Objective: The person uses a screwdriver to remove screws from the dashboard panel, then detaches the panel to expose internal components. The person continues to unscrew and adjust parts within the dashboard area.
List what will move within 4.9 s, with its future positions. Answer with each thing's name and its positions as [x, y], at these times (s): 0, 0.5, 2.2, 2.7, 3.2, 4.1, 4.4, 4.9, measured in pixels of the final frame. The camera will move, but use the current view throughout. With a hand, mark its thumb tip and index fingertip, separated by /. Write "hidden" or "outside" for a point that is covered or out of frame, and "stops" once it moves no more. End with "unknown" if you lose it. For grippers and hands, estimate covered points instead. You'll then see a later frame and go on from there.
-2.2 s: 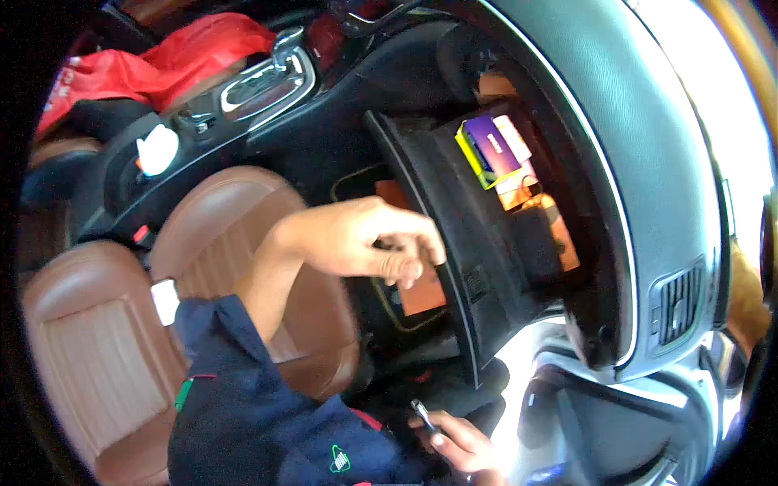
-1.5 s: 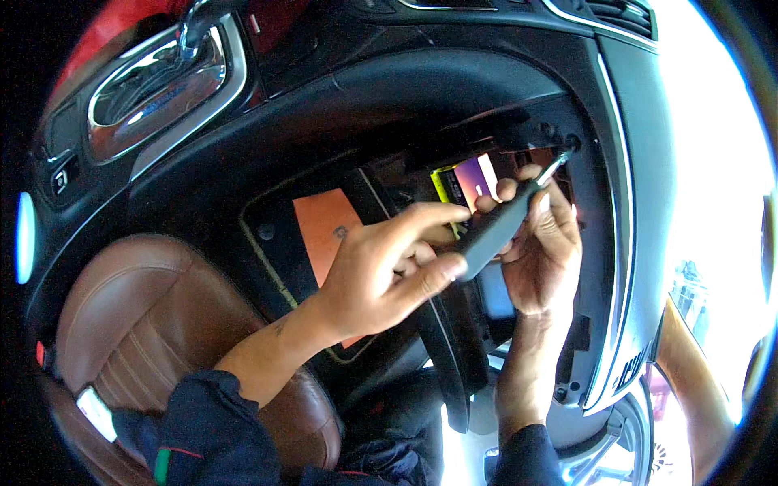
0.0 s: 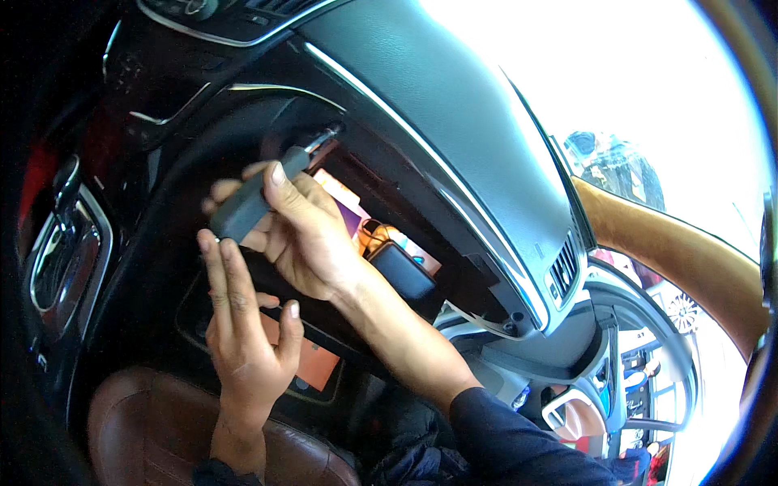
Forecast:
dark grey-handled screwdriver: [265, 190] [275, 184] [248, 145] [250, 152] [253, 153] [238, 166] [237, 164] [256, 158]
left hand: [281, 298]/[225, 236] [268, 297]/[216, 235] [213, 287]/[160, 226] [236, 299]/[169, 220] [210, 279]/[173, 225] [202, 270]/[183, 222] [201, 278]/[176, 223] [218, 284]/[165, 221]
right hand: [288, 165]/[250, 162] [283, 180]/[257, 153] [233, 180]/[218, 135] [230, 170]/[228, 150] [228, 163]/[225, 143] [219, 201]/[226, 158] [214, 201]/[217, 153] [231, 182]/[232, 152]

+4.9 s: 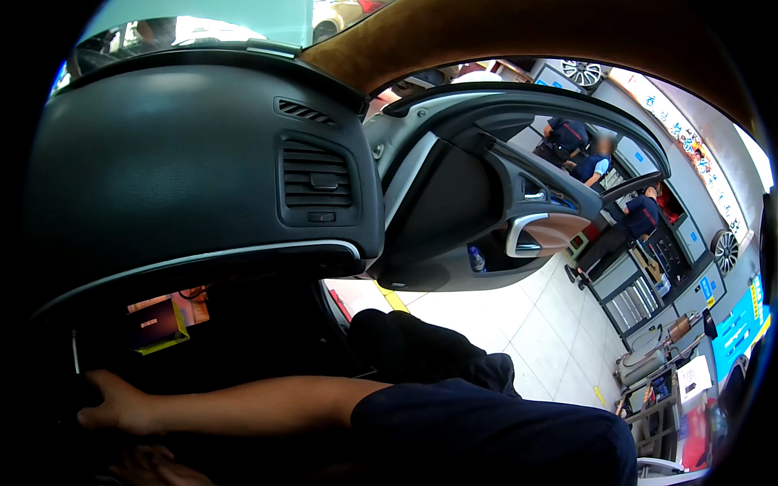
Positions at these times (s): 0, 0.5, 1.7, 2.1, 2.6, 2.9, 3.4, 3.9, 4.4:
dark grey-handled screwdriver: [83, 384] [73, 383] [74, 381] [88, 401] [102, 403] [91, 409] [92, 413] [88, 406] [87, 404]
right hand: [90, 418]/[78, 393] [79, 405]/[68, 375] [72, 388]/[67, 370] [83, 380]/[78, 371] [88, 364]/[81, 365] [77, 360]/[82, 373] [86, 405]/[83, 390] [85, 412]/[80, 395] [80, 407]/[75, 385]

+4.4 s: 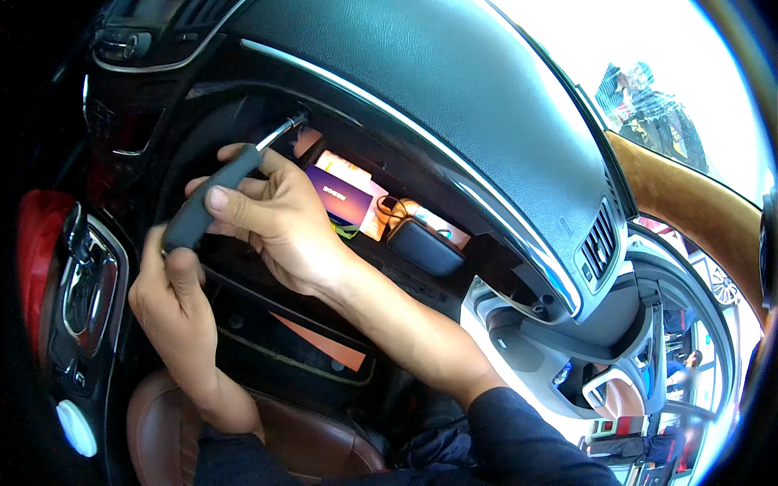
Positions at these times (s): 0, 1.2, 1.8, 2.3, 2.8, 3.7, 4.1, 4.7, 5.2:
dark grey-handled screwdriver: [221, 187] [219, 208] [222, 212] [215, 202] [218, 214] [227, 215] [220, 203] [219, 201] [211, 207]
left hand: [184, 239]/[182, 224] [221, 248]/[189, 227] [228, 250]/[196, 232] [197, 233]/[187, 221] [209, 261]/[179, 237] [190, 242]/[199, 249] [204, 250]/[192, 245] [201, 244]/[189, 233] [193, 245]/[180, 221]
right hand: [222, 182]/[221, 156] [224, 174]/[234, 187] [245, 169]/[235, 176] [220, 194]/[229, 174] [245, 185]/[237, 183] [235, 190]/[228, 158] [232, 198]/[233, 156] [229, 203]/[233, 143] [222, 202]/[220, 151]

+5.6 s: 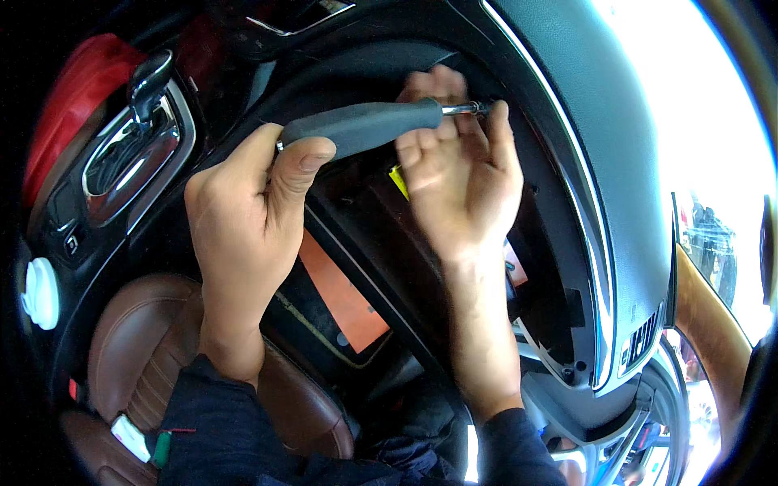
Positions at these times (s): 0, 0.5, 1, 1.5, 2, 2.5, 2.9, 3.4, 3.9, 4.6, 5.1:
dark grey-handled screwdriver: [374, 125] [399, 168] [366, 182] [370, 182] [351, 145] [347, 148] [342, 144] [211, 403] [422, 473] hidden hidden
grey plastic dashboard end panel: hidden hidden hidden hidden hidden hidden hidden hidden [615, 370] [615, 370] [579, 315]
left hand: [319, 140]/[295, 167] [394, 226]/[374, 151] [339, 192]/[337, 164] [339, 187]/[337, 155] [283, 150]/[299, 122] [282, 141]/[296, 117] [282, 136]/[296, 114] [120, 410]/[151, 413] outside/[411, 485] [371, 359]/[371, 342] [392, 402]/[391, 388]
right hand: [511, 112]/[464, 79] [506, 114]/[481, 89] [494, 115]/[482, 101] [484, 99]/[465, 99] [489, 93]/[488, 78] [484, 89]/[471, 85] [481, 93]/[451, 82] [387, 450]/[382, 416] [397, 436]/[397, 406] [531, 383]/[532, 367] [514, 371]/[518, 351]

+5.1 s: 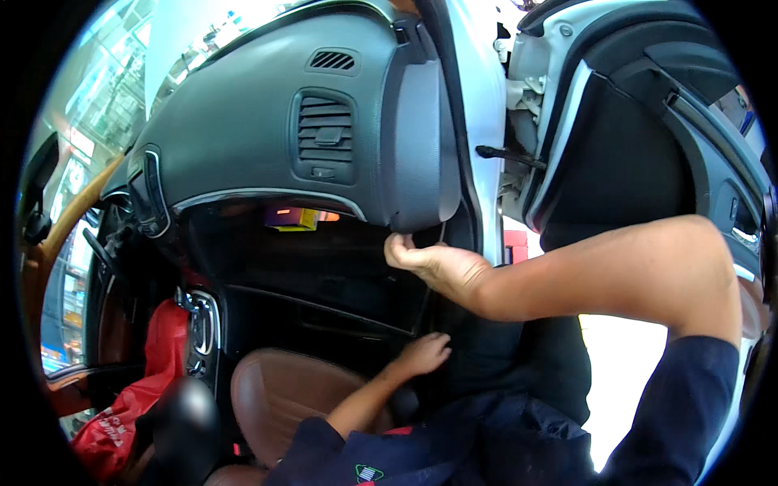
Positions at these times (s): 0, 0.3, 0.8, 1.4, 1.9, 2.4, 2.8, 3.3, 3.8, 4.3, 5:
grey plastic dashboard end panel: [422, 148] [430, 152] [427, 158] [416, 167] stops
left hand: [449, 352]/[447, 340] [437, 358]/[443, 342] [437, 248]/[425, 220] [438, 274]/[405, 230] [425, 261]/[409, 236] [412, 268]/[396, 245] [399, 267]/[393, 247] [408, 257]/[399, 247] [425, 268]/[393, 248] [423, 270]/[395, 247] [443, 231]/[398, 247]
right hand: [438, 255]/[412, 238] [442, 288]/[434, 273] [461, 206]/[424, 209] [452, 218]/[429, 211] [443, 226]/[424, 220] [432, 235]/[409, 236] [427, 233]/[400, 234] [428, 227]/[399, 221] [442, 232]/[403, 234] [460, 204]/[406, 226] [452, 193]/[409, 206]

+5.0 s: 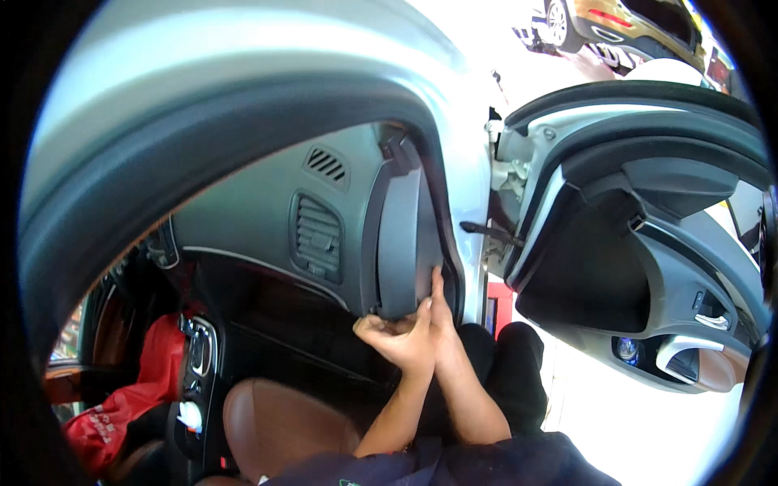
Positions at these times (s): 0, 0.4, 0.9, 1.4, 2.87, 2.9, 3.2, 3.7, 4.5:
grey plastic dashboard end panel: [408, 241] [443, 239] [434, 225] [469, 224] [490, 402] [485, 407] [464, 416] [344, 364] hidden
left hand: [421, 303]/[381, 316] [474, 304]/[447, 312] [463, 286]/[453, 274] [501, 271]/[492, 283] [525, 457]/[531, 446] [512, 467]/[522, 453] [402, 418]/[428, 425] [310, 335]/[322, 333] [362, 391]/[365, 386]
right hand: [435, 267]/[396, 275] [457, 274]/[423, 282] [463, 264]/[436, 267] [480, 266]/[468, 264] [541, 391]/[558, 374] [544, 400]/[559, 384] [475, 425]/[467, 408] [385, 404]/[372, 389] [376, 400]/[381, 397]

